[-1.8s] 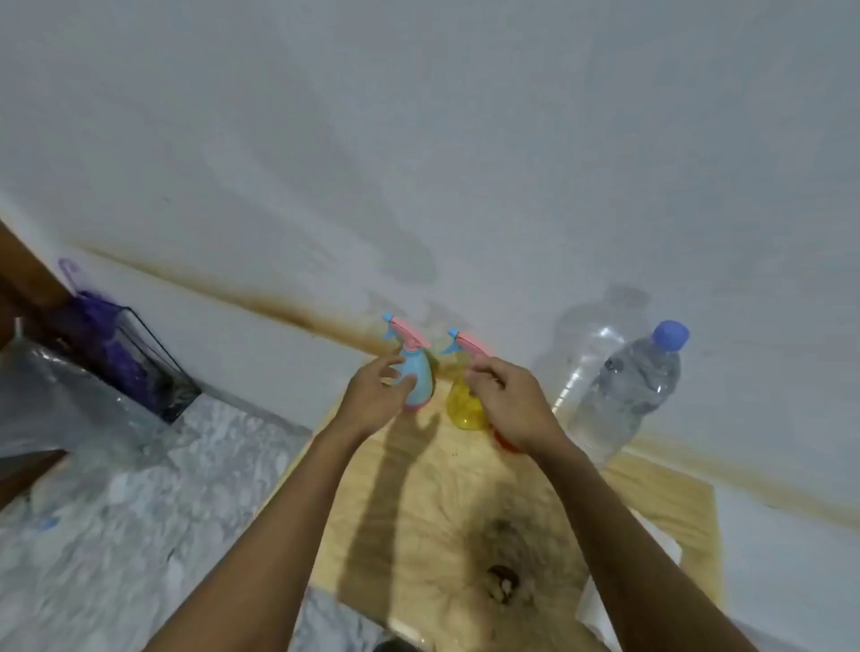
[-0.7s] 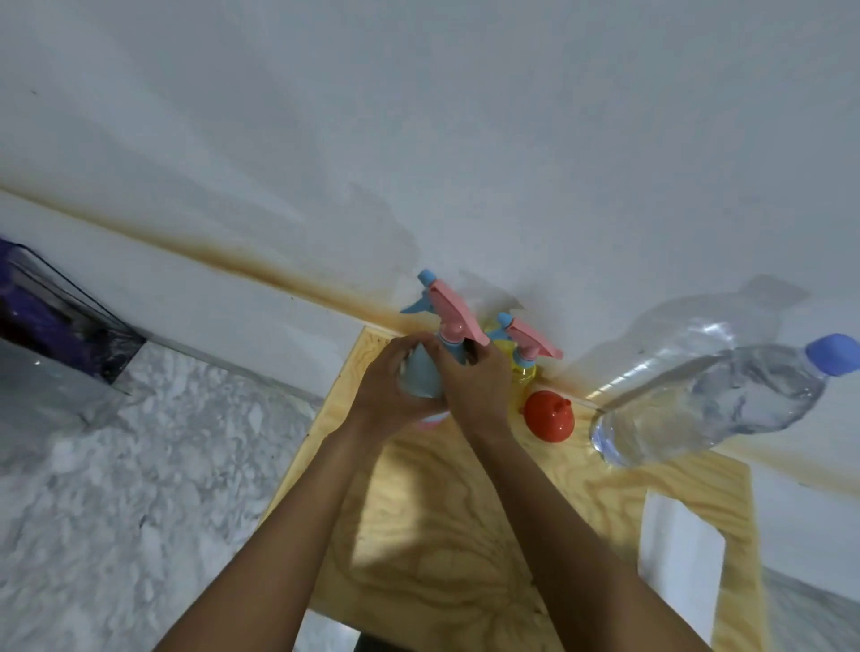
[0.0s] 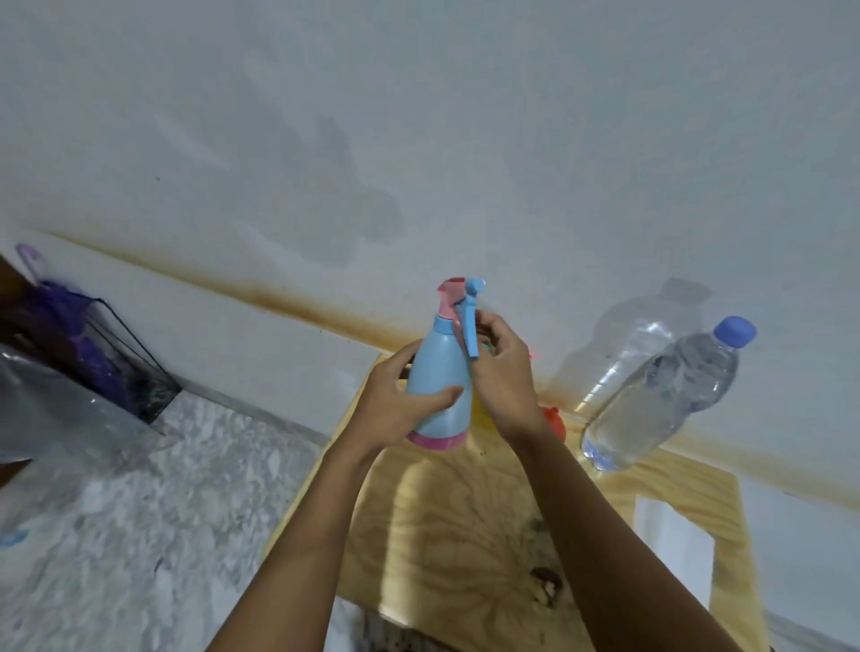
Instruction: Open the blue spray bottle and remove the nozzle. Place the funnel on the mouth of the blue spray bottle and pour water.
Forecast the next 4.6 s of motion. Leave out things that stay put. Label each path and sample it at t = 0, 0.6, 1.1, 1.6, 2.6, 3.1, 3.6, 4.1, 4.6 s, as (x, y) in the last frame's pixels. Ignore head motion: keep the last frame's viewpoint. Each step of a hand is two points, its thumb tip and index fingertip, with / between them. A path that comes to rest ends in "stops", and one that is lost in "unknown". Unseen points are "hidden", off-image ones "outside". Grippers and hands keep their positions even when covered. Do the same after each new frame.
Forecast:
blue spray bottle body: (439, 386) (437, 383) (434, 385) (440, 391) (460, 465) (459, 472) (458, 474) (462, 482) (467, 482)
pink and blue spray nozzle with tube: (457, 296) (463, 287) (442, 292) (463, 292) (551, 385) (519, 461) (515, 468) stops
red plastic funnel: (552, 423) (552, 423) (552, 423) (552, 423) (552, 423) (552, 423) (552, 423) (542, 423) (535, 444)
left hand: (459, 386)/(444, 344) (466, 395)/(449, 349) (473, 396)/(444, 350) (472, 399)/(438, 354) (479, 487)/(457, 440) (483, 494)/(460, 448) (485, 497)/(458, 452) (489, 504)/(462, 458) (502, 508)/(458, 441)
right hand: (458, 322)/(455, 318) (454, 314)/(450, 315) (437, 325)/(454, 315) (459, 319)/(451, 315) (550, 407)/(547, 410) (517, 477)/(517, 481) (542, 432)/(562, 430) (557, 414)/(557, 410) (561, 418)/(554, 409)

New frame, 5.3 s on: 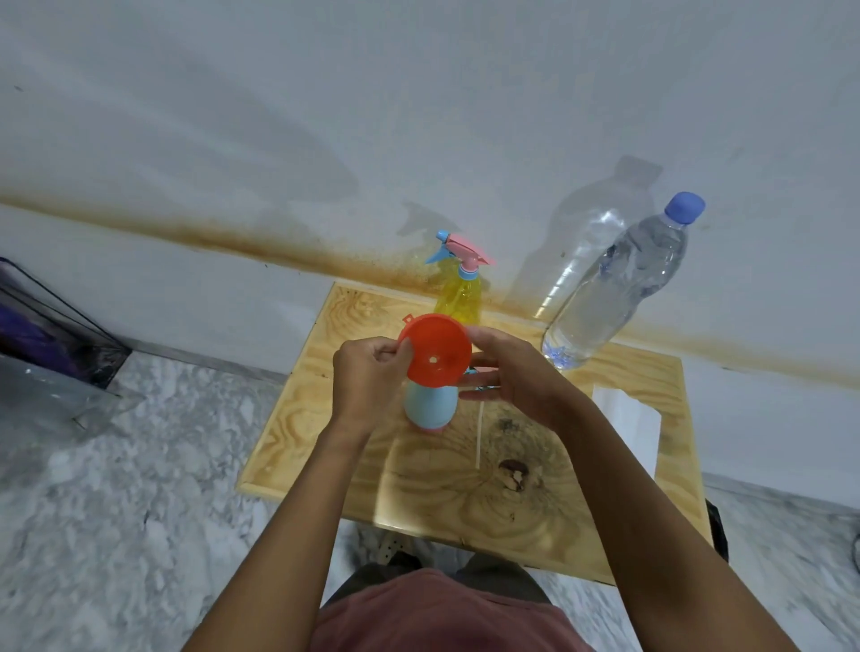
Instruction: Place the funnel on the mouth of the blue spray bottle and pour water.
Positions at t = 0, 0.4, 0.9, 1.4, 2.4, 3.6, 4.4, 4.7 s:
large clear plastic water bottle: (618, 286) (618, 286) (618, 286) (618, 286) (636, 314) (615, 364) stops
blue water bottle cap: (685, 207) (685, 207) (685, 207) (685, 207) (701, 234) (696, 293) (699, 293) (714, 278)
left hand: (409, 340)/(412, 359) (416, 338)/(418, 364) (417, 347)/(410, 336) (586, 277)/(564, 251) (690, 319)/(677, 256) (675, 360)/(638, 304) stops
right hand: (465, 331)/(451, 336) (470, 329)/(457, 338) (473, 340)/(461, 347) (668, 264)/(673, 250) (674, 244)/(687, 230) (663, 295)/(677, 288) (685, 311)/(649, 276) (682, 294)/(657, 273)

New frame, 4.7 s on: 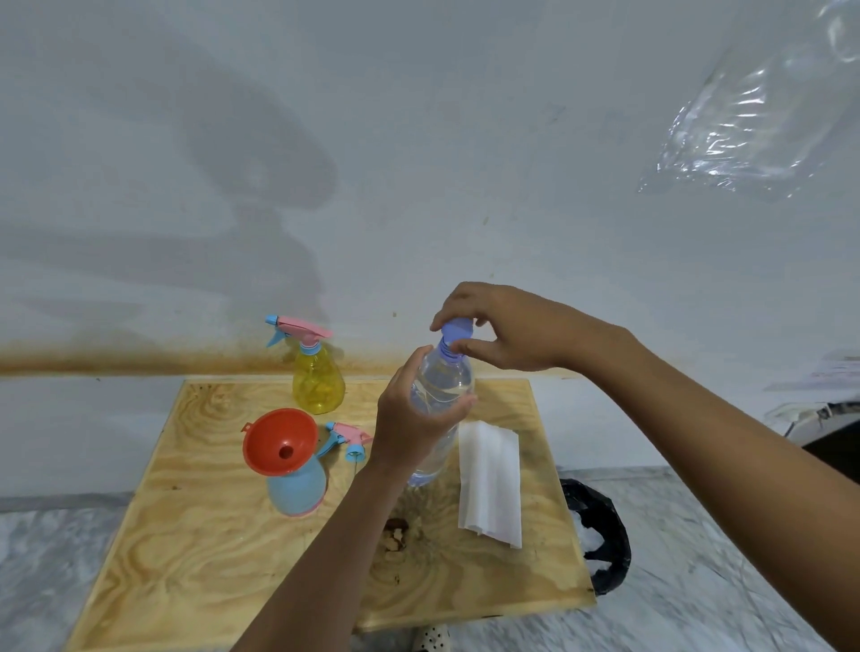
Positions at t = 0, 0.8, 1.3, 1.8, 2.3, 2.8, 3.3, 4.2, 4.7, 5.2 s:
large clear plastic water bottle: (438, 406) (438, 409) (441, 407) (440, 408) (438, 404) (446, 399) (431, 483) (400, 532) (403, 542) (406, 544)
blue water bottle cap: (457, 329) (458, 502) (450, 505) (443, 508) stops
left hand: (472, 398)/(435, 350) (477, 397)/(444, 359) (477, 397)/(444, 354) (467, 397)/(435, 345) (455, 395)/(435, 350) (381, 355)/(365, 331) (267, 422)/(260, 410) (248, 425)/(256, 422) stops
right hand: (450, 343)/(432, 328) (447, 505)/(453, 492) (439, 493)/(447, 480) (426, 425)/(460, 360) (413, 417)/(445, 355) (427, 386)/(441, 321) (389, 450)/(383, 384) (341, 492)/(333, 445) (342, 492)/(332, 451) (342, 490)/(332, 454)

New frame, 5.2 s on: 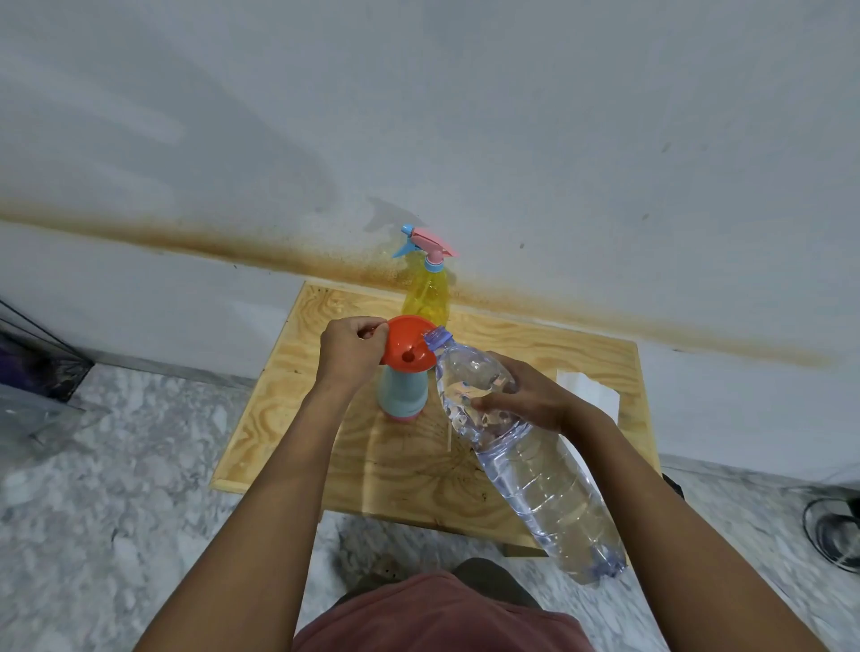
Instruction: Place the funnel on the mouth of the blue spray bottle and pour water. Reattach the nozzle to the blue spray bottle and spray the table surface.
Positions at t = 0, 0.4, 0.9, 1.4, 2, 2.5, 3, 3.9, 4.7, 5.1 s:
red plastic funnel: (408, 344) (409, 344) (409, 344) (408, 343) (406, 343) (411, 343) (412, 343) (412, 344) (495, 398) (479, 409)
large clear plastic water bottle: (524, 461) (526, 460) (524, 460) (523, 459) (520, 452) (526, 379) (537, 315) (547, 304) stops
left hand: (383, 325)/(389, 325) (383, 326)/(389, 326) (383, 326)/(389, 325) (381, 323)/(384, 322) (380, 324)/(385, 323) (382, 324)/(389, 325) (382, 325)/(390, 325) (382, 325)/(386, 323) (415, 368)/(409, 349) (415, 374)/(406, 349)
right hand: (469, 399)/(458, 366) (469, 400)/(457, 366) (470, 399)/(460, 368) (467, 399)/(456, 369) (463, 398)/(452, 360) (513, 344)/(531, 290) (522, 296)/(574, 258) (429, 338)/(439, 344) (509, 423)/(512, 424) (499, 437)/(500, 433)

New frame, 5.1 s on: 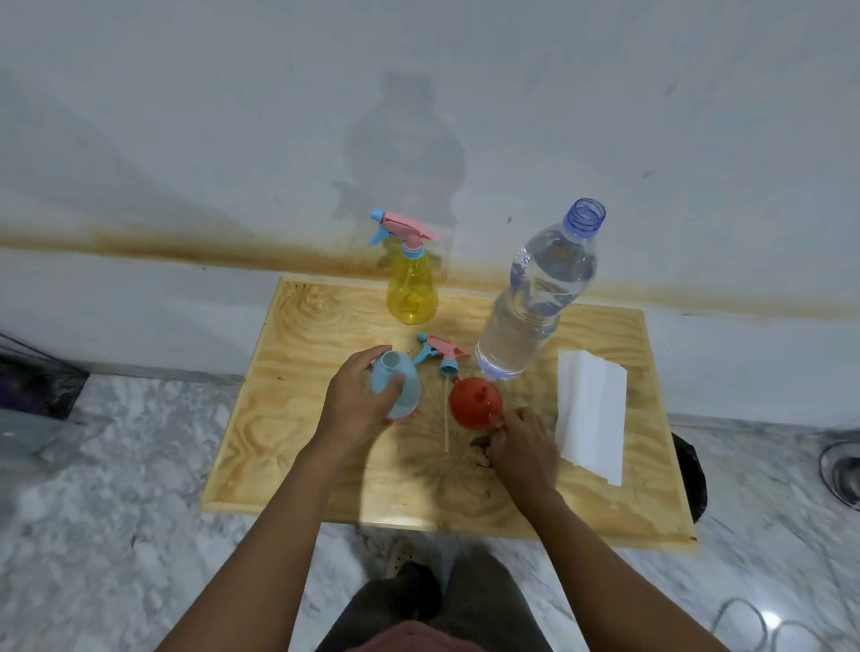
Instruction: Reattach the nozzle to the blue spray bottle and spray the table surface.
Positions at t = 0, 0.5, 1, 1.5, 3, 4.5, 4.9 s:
blue spray bottle body: (396, 386) (392, 380) (373, 373) (358, 376) (377, 353) (393, 362) (388, 354)
pink and blue spray nozzle with tube: (445, 351) (436, 346) (434, 287) (422, 222) (399, 242) (396, 258) (395, 254)
left hand: (401, 375)/(390, 348) (416, 400)/(387, 359) (397, 395)/(367, 351) (383, 405)/(364, 350) (418, 368)/(385, 294) (424, 371)/(407, 304) (423, 360)/(403, 299)
right hand: (500, 429)/(501, 424) (437, 362)/(452, 355) (435, 308)/(438, 289) (418, 255)/(418, 231) (378, 294)/(369, 274) (397, 294)/(386, 290) (393, 291)/(388, 284)

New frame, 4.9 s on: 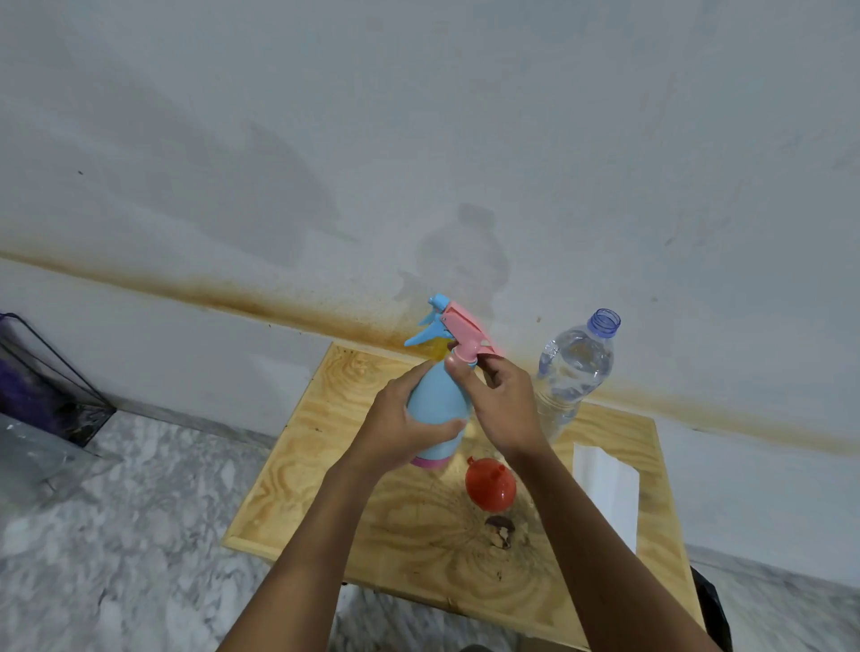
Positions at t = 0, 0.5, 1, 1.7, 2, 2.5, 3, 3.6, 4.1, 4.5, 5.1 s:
blue spray bottle body: (438, 407) (433, 426) (442, 458) (451, 469) (450, 470) (453, 471) (416, 459) (456, 479) (448, 470) (447, 473) (444, 477)
pink and blue spray nozzle with tube: (460, 328) (441, 334) (434, 366) (400, 397) (397, 398) (400, 401) (430, 371) (403, 404) (397, 396) (396, 399) (394, 403)
left hand: (466, 417)/(455, 365) (451, 437)/(450, 389) (394, 438)/(368, 415) (377, 475)/(338, 442) stops
right hand: (453, 356)/(447, 351) (433, 363)/(432, 346) (414, 383)/(404, 383) (392, 399)/(383, 404) (390, 398)/(379, 402) (388, 407)/(383, 416) (414, 386)/(400, 384) (393, 412)/(388, 419) (387, 401)/(388, 413) (385, 405)/(386, 415) (387, 412)/(396, 419)

